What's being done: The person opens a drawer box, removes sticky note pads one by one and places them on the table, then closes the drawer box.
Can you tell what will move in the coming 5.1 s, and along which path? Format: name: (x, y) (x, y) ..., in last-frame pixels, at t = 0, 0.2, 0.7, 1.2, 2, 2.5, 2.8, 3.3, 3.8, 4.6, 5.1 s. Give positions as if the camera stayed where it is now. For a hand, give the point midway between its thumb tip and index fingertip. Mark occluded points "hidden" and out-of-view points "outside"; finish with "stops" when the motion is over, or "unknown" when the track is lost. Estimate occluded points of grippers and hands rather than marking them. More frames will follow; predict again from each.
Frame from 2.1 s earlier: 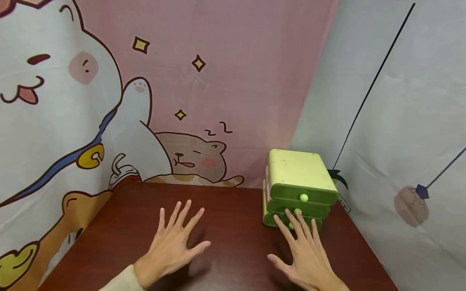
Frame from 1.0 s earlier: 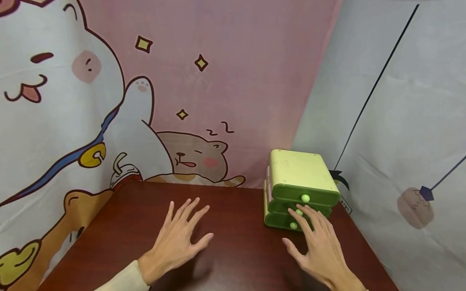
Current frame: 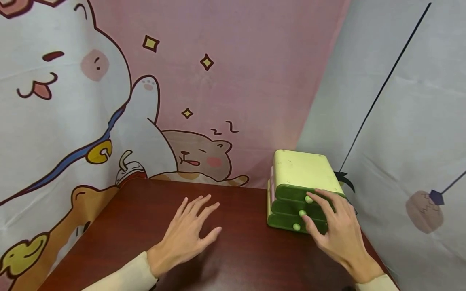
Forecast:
left hand: (225, 217) (227, 217) (230, 216) (239, 217) (249, 220) (255, 222) (258, 221) (265, 223) (275, 221) (287, 217) (295, 212)
right hand: (312, 206) (317, 200) (321, 193) (323, 185) (324, 175) (322, 172) stops

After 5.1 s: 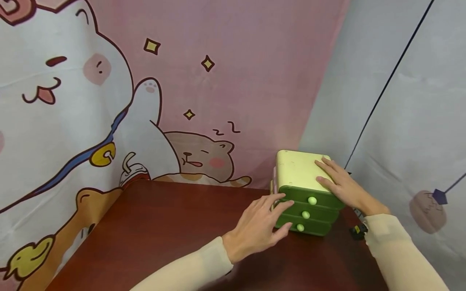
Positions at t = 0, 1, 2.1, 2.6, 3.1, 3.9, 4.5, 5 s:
left hand: (298, 213) (308, 205) (316, 202) (319, 203) (318, 204) (319, 201) (319, 204) (320, 206)

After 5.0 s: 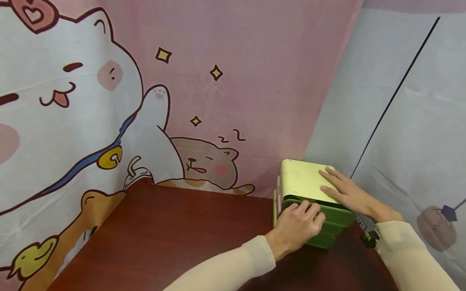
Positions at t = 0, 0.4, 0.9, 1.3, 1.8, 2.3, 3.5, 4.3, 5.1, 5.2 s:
green plastic drawer with round knob: (323, 210) (324, 213) (323, 217) (323, 221) (323, 226) (324, 229) (324, 238) stops
left hand: (324, 216) (325, 219) (327, 225) (328, 231) (331, 239) (332, 249) (334, 273) (335, 280) (328, 238) (327, 235)

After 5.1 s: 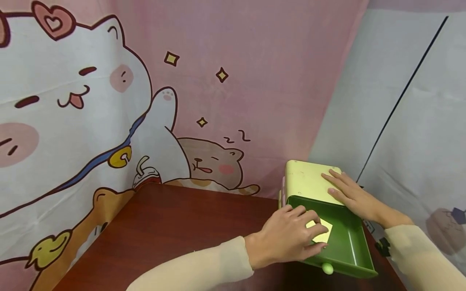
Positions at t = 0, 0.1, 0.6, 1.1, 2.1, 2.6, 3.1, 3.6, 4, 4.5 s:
yellow sticky note pad: (318, 230) (318, 230) (318, 230) (321, 236) (322, 236) (327, 231) (324, 224) (312, 215) (299, 209) (271, 202)
left hand: (331, 238) (331, 234) (333, 238) (332, 241) (332, 243) (338, 237) (335, 229) (322, 219) (310, 213) (282, 204)

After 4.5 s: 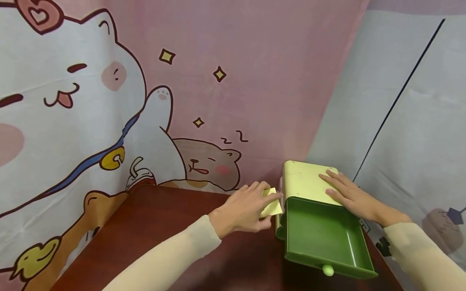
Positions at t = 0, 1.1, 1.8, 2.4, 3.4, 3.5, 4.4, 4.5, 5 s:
yellow sticky note pad: (272, 205) (234, 204) (227, 208) (223, 212) (227, 212) (226, 213) (229, 215) stops
left hand: (281, 206) (239, 207) (230, 211) (226, 217) (227, 218) (226, 217) (241, 210) (245, 211) (258, 219)

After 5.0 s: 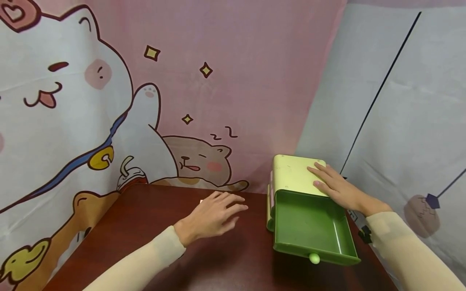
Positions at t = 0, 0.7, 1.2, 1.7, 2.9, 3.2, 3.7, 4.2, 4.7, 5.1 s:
green plastic drawer with round knob: (314, 229) (314, 229) (314, 229) (314, 229) (316, 230) (316, 229) (317, 225) (316, 219) (317, 214) (316, 212)
left hand: (248, 213) (267, 227) (292, 246) (308, 263) (324, 263) (325, 263) (327, 249) (324, 237) (322, 228) (321, 222)

